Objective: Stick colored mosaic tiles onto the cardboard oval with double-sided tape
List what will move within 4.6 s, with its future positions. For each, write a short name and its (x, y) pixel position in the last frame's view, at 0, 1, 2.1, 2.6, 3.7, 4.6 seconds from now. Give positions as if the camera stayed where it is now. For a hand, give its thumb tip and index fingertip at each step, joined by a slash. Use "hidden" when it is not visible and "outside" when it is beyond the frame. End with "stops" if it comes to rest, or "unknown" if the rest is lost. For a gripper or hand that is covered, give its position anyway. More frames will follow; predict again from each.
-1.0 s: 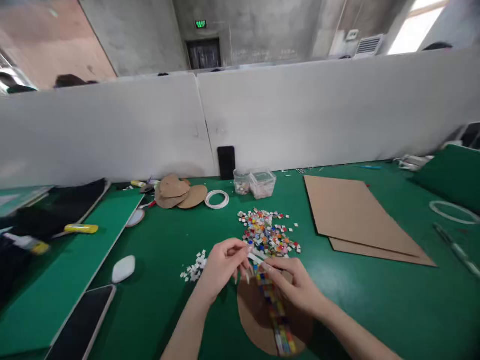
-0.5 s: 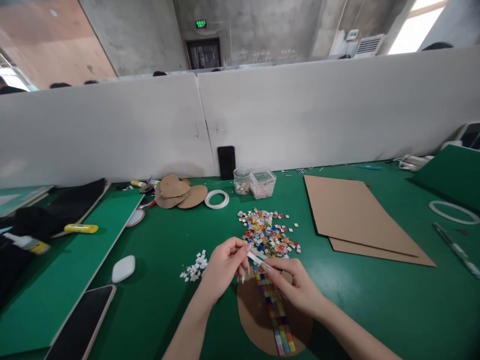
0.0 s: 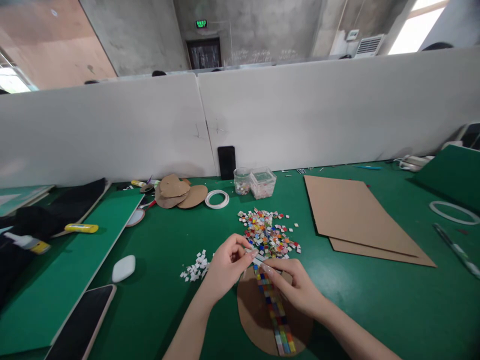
white double-sided tape roll: (259, 259) (273, 245) (284, 264) (290, 256) (288, 257) (295, 260)
left hand: (255, 251)/(251, 251) (253, 242)/(250, 231) (271, 262)/(260, 257) (266, 277)/(265, 284) (264, 279)/(265, 286) (270, 282)/(265, 290)
right hand: (264, 268)/(267, 286) (274, 254)/(275, 267) (266, 261)/(274, 287) (269, 255)/(274, 273) (270, 258)/(275, 277) (271, 265)/(275, 288)

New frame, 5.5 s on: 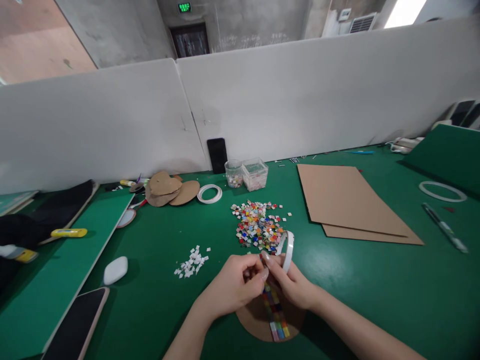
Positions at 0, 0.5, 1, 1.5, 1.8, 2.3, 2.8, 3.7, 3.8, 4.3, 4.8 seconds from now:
white double-sided tape roll: (286, 251) (286, 251) (287, 251) (284, 249) (282, 248) (281, 251) (278, 252) (286, 242) stops
left hand: (266, 272)/(261, 284) (266, 273)/(260, 283) (266, 276)/(260, 285) (258, 270)/(252, 277) (254, 271)/(251, 277) (219, 246)/(217, 255) (206, 240)/(206, 254) (269, 260)/(274, 240) (269, 261)/(274, 240) (274, 267)/(269, 233) (253, 243)/(255, 263)
right hand: (262, 257)/(271, 280) (262, 257)/(270, 280) (262, 258)/(268, 283) (258, 255)/(262, 270) (260, 252)/(264, 270) (267, 246)/(270, 269) (265, 248)/(269, 272) (270, 239)/(269, 263) (271, 239)/(270, 261) (272, 237)/(271, 257) (268, 239)/(274, 262)

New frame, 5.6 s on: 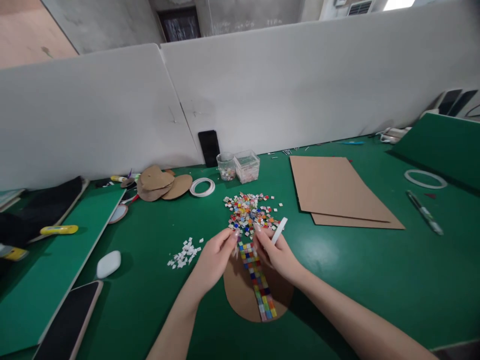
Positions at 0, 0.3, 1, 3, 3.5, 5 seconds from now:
white double-sided tape roll: (279, 231) (278, 235) (279, 236) hidden (289, 220) (277, 228)
left hand: (238, 234)/(234, 254) (240, 264)/(240, 283) (241, 268)/(245, 274) (245, 236)/(248, 227) (236, 231)/(240, 224) (233, 231)/(239, 227)

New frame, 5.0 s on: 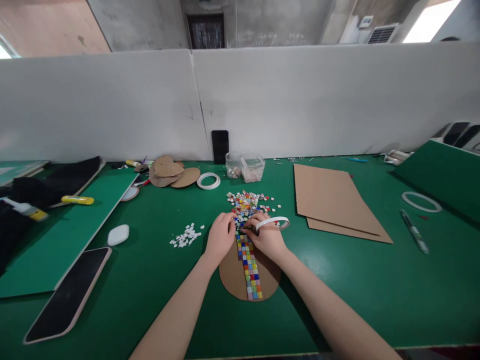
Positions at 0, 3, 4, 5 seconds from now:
white double-sided tape roll: (273, 224) (393, 238) (290, 222) (295, 216)
right hand: (246, 229)/(246, 229) (324, 208)/(324, 198) (263, 216)/(260, 218) (273, 206)/(266, 205)

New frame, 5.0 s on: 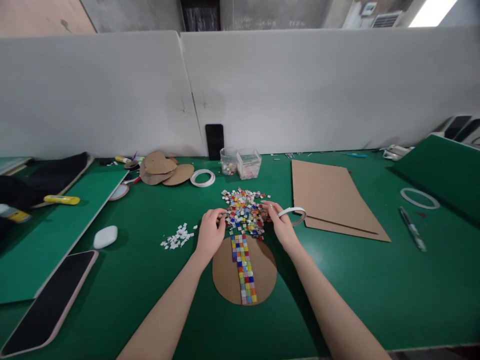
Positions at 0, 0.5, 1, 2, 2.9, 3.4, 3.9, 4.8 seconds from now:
white double-sided tape roll: (292, 216) (300, 215) (294, 215) (284, 224) (282, 225) (284, 226) (278, 224) (268, 222)
left hand: (223, 217)/(227, 214) (223, 217)/(228, 215) (231, 218)/(233, 211) (240, 223)/(239, 233) (245, 225)/(246, 234) (246, 224)/(244, 236) (242, 224)/(240, 234) (237, 229)/(229, 240)
right hand: (269, 206)/(262, 204) (281, 199)/(272, 197) (279, 201)/(267, 200) (260, 216)/(250, 210) (247, 225)/(246, 224) (251, 222)/(248, 225) (249, 227)/(247, 222) (249, 224)/(251, 242)

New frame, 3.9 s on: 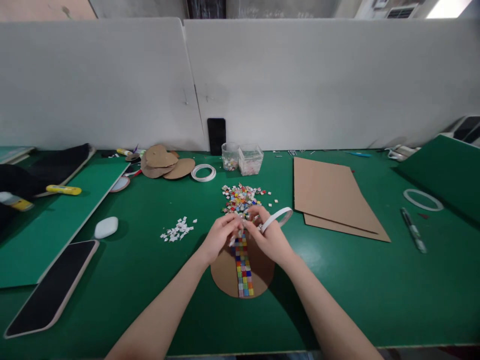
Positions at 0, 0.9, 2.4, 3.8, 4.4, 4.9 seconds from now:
white double-sided tape roll: (277, 220) (267, 217) (275, 209) (266, 221) (265, 223) (261, 224)
left hand: (241, 219)/(239, 228) (235, 223)/(227, 234) (241, 217)/(239, 233) (250, 227)/(241, 246) (244, 227)/(243, 237) (245, 231)/(242, 242)
right hand: (248, 222)/(246, 217) (248, 219)/(249, 237) (260, 212)/(255, 209) (251, 217)/(253, 238) (245, 220)/(247, 237) (243, 225)/(244, 239)

